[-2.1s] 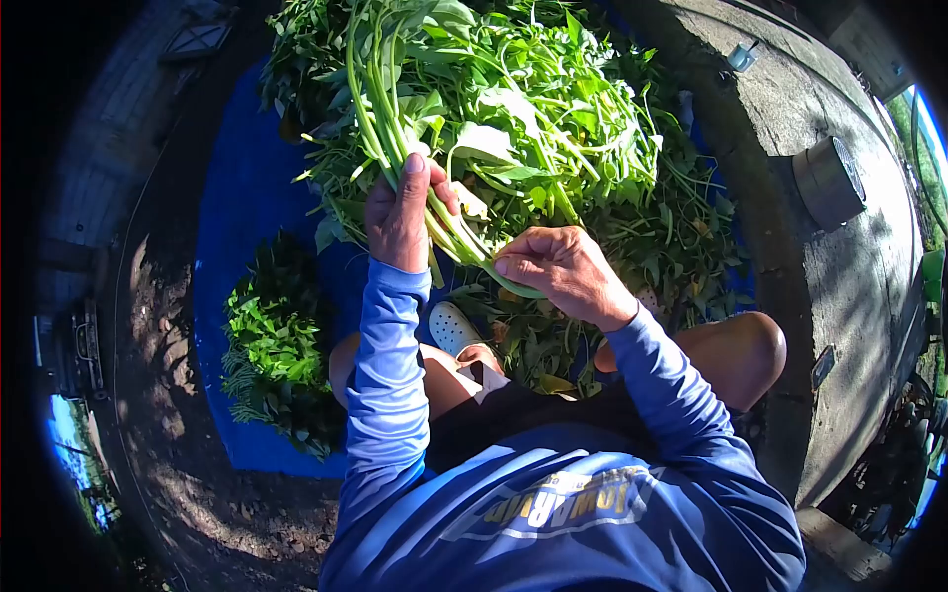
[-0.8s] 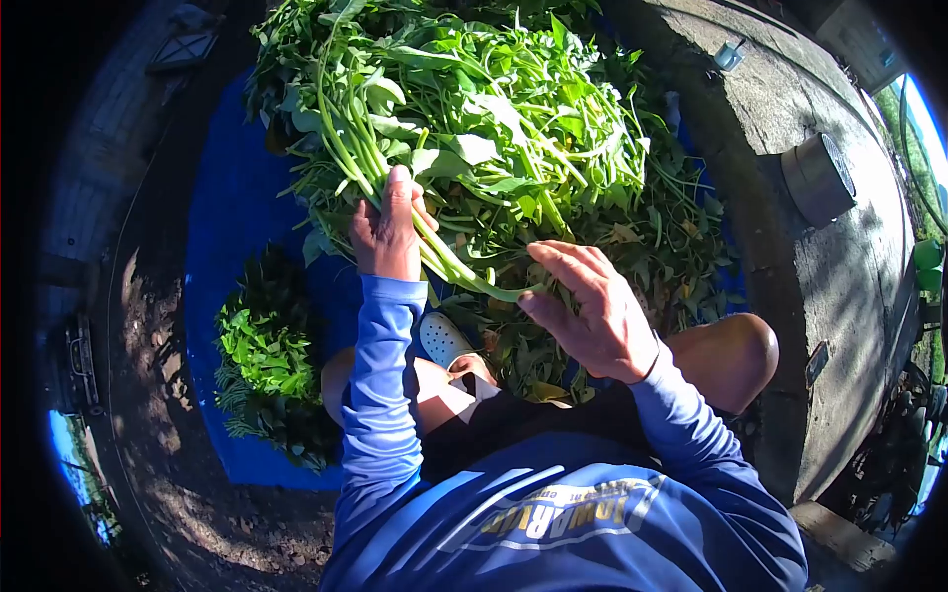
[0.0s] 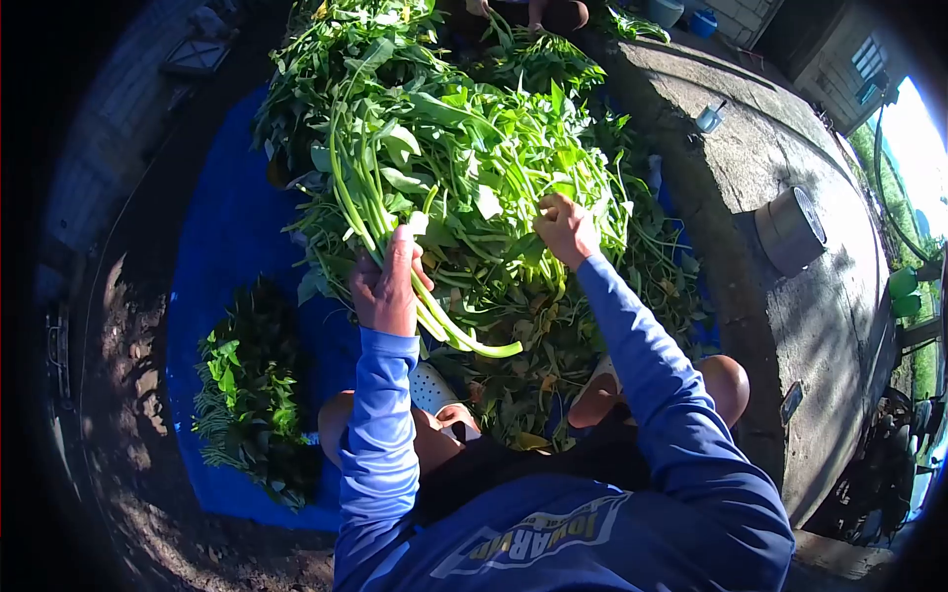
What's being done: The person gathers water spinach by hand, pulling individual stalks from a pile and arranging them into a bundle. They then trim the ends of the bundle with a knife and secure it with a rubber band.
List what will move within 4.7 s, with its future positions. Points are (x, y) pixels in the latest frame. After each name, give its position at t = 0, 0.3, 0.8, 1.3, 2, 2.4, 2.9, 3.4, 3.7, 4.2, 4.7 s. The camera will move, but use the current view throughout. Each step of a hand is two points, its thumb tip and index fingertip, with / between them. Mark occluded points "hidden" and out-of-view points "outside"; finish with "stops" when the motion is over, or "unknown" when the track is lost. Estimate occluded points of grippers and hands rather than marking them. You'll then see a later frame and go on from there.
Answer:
bundle of water spinach: (370, 222) (368, 220) (420, 219) (441, 227) (435, 246) (425, 248) (417, 239) (410, 225) (405, 210) (421, 224) (358, 232)
water spinach stalk: (551, 207) (579, 178) (548, 203) hidden hidden hidden hidden hidden hidden hidden hidden
large water spinach leaf: hidden hidden (549, 228) (447, 313) (484, 253) (476, 249) (470, 251) (466, 256) (466, 256) (478, 245) (575, 428)
left hand: (400, 232)/(412, 243) (395, 230)/(411, 247) (457, 252)/(459, 257) (473, 274)/(457, 254) (459, 247)/(462, 251) (453, 253)/(448, 252) (445, 247)/(447, 241) (443, 249)/(442, 243) (442, 247)/(440, 234) (453, 245)/(456, 245) (385, 229)/(384, 224)
right hand: (538, 221)/(540, 203) (571, 176)/(568, 166) (558, 208)/(546, 201) (507, 342)/(504, 311) (585, 202)/(582, 167) (591, 206)/(588, 177) (613, 198)/(610, 172) (744, 242)/(743, 186) (886, 307)/(901, 253) (567, 357)/(576, 324) (562, 424)/(560, 417)

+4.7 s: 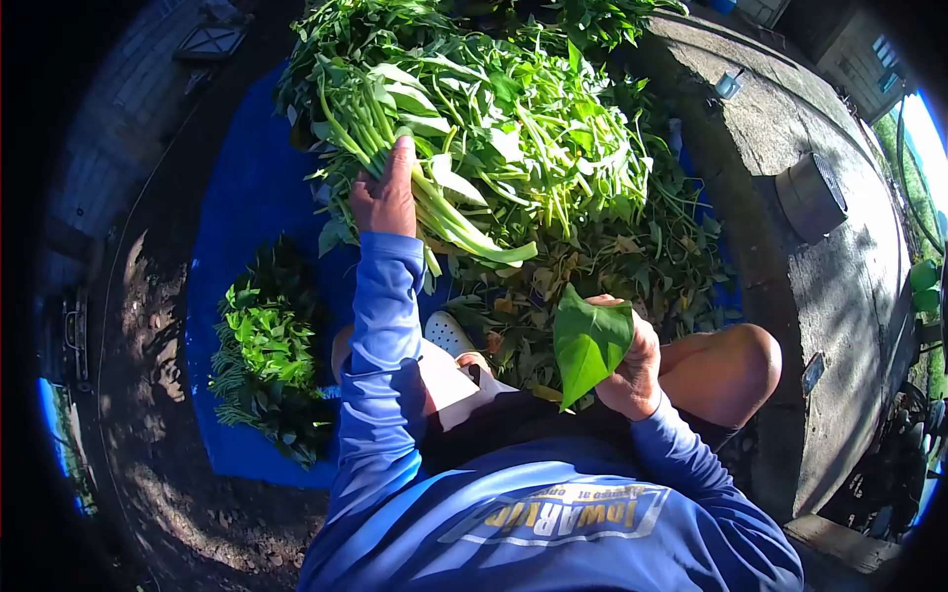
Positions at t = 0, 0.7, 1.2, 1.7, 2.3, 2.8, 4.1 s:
bundle of water spinach: (378, 148) (392, 134) (403, 150) (418, 147) (454, 177) (460, 169) (415, 139)
water spinach stalk: hidden (539, 146) (542, 136) (548, 123) hidden hidden hidden
left hand: (404, 142)/(402, 143) (427, 159)/(422, 154) (436, 170)/(439, 175) (459, 182)/(452, 164) (485, 198)/(482, 199) (485, 179)/(488, 189) (445, 145)/(447, 166)
right hand: (577, 339)/(574, 325) (537, 127)/(537, 127) (539, 112)/(531, 114) (541, 86)/(540, 90) (538, 172)/(541, 185) (568, 239)/(562, 237) (566, 161)/(571, 155)

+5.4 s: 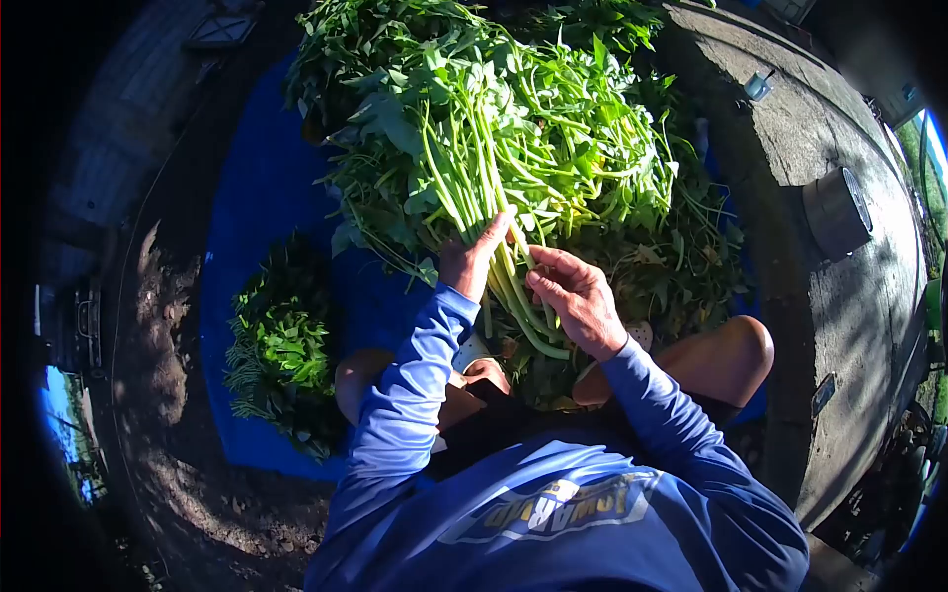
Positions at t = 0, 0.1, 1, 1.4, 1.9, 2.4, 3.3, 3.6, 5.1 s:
bundle of water spinach: (474, 192) (475, 194) (373, 170) (370, 168) (367, 160) (452, 176) (529, 170) (465, 176) (414, 182)
water spinach stalk: hidden hidden (511, 75) (512, 61) (566, 44) hidden hidden hidden hidden
left hand: (502, 217)/(508, 210) (506, 218)/(517, 224) (420, 192)/(417, 192) (417, 187)/(421, 189) (423, 202)/(422, 195) (502, 229)/(491, 197) (536, 224)/(474, 171) (493, 200)/(486, 201) (440, 183)/(436, 189)
right hand: (531, 279)/(528, 254) (522, 286)/(519, 257) (520, 77)/(515, 70) (506, 55)/(511, 61) (565, 102)/(577, 73) (513, 251)/(507, 195) (534, 151)/(522, 146) (466, 143)/(429, 112) (520, 315)/(517, 317)

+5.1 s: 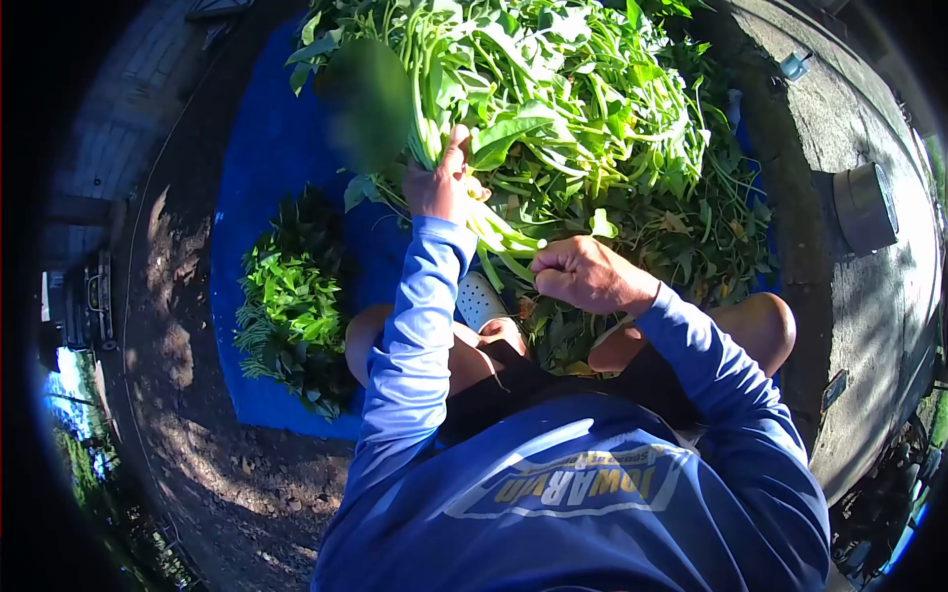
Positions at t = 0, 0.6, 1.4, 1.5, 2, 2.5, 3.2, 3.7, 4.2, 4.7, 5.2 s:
bundle of water spinach: (432, 133) (355, 133) (398, 129) (406, 129) (420, 124) (427, 130) (420, 142) (410, 144) (419, 148) (352, 146) (331, 143)
water spinach stalk: hidden (567, 143) (561, 22) (567, 37) (578, 100) (566, 55) (448, 140) hidden hidden hidden hidden
left hand: (462, 134)/(457, 141) (365, 121)/(385, 139) (430, 141)/(433, 149) (442, 145)/(443, 151) (462, 149)/(454, 158) (460, 151)/(460, 156) (452, 162)/(454, 168) (433, 164)/(457, 162) (453, 176)/(458, 172) (361, 154)/(379, 151) (359, 153)/(368, 158)
right hand: (545, 281)/(540, 281) (580, 179)/(576, 178) (581, 59)/(572, 53) (591, 63)/(585, 75) (571, 95)/(553, 92) (575, 93)/(585, 71) (432, 160)/(432, 143) (434, 146)/(432, 142) (490, 210)/(492, 193) (579, 261)/(586, 247) (537, 126)/(543, 119)

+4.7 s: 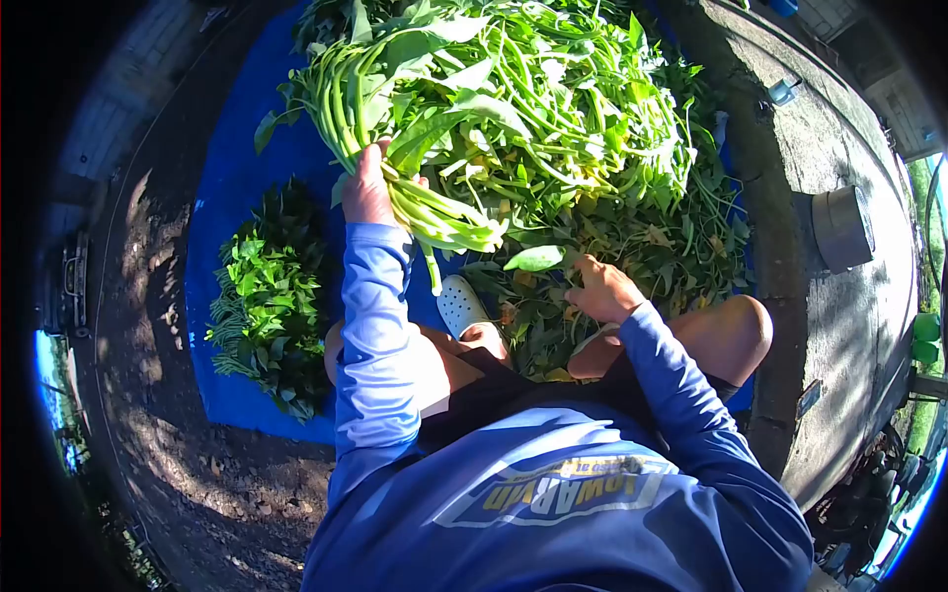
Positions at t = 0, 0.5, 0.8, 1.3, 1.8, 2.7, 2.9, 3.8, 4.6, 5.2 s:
bundle of water spinach: (360, 133) (342, 127) (338, 128) (383, 102) (444, 146) (413, 162) (366, 170) (385, 149) (433, 142) (402, 185)
water spinach stalk: hidden (542, 113) (564, 70) outside hidden hidden hidden hidden hidden hidden
left hand: (369, 142)/(386, 142) (371, 140)/(376, 146) (373, 139)/(379, 143) (429, 136)/(430, 136) (464, 164)/(487, 176) (446, 215)/(453, 225) (396, 215)/(399, 226) (428, 189)/(399, 184) (464, 183)/(469, 200) (443, 202)/(441, 212)
right hand: (572, 267)/(578, 254) (539, 133)/(545, 127) (587, 80)/(572, 76) outside (489, 190)/(486, 176) (423, 94)/(416, 74) (406, 136)/(413, 125) (606, 76)/(591, 56) (471, 195)/(464, 178) (443, 235)/(437, 224)

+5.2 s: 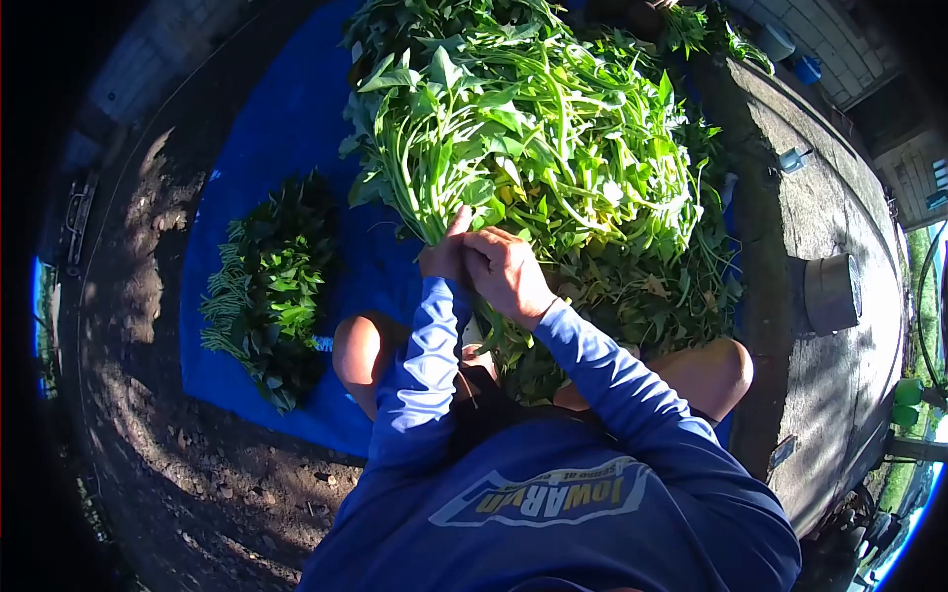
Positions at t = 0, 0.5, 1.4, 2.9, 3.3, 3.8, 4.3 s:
bundle of water spinach: (437, 200) (410, 177) (451, 175) (402, 181) (379, 172) (332, 171) (336, 169)
water spinach stalk: hidden (552, 94) (513, 81) hidden hidden hidden hidden
left hand: (470, 224)/(465, 233) (441, 201)/(442, 214) (485, 192)/(483, 198) (418, 171)/(424, 180) (410, 176)/(408, 193) (364, 177)/(365, 190) (357, 185)/(360, 201)
right hand: (470, 254)/(466, 243) (556, 96)/(564, 100) (554, 156)/(543, 119) (581, 292)/(578, 288) (563, 205)/(567, 194) (532, 107)/(548, 68) (538, 111)/(553, 72)

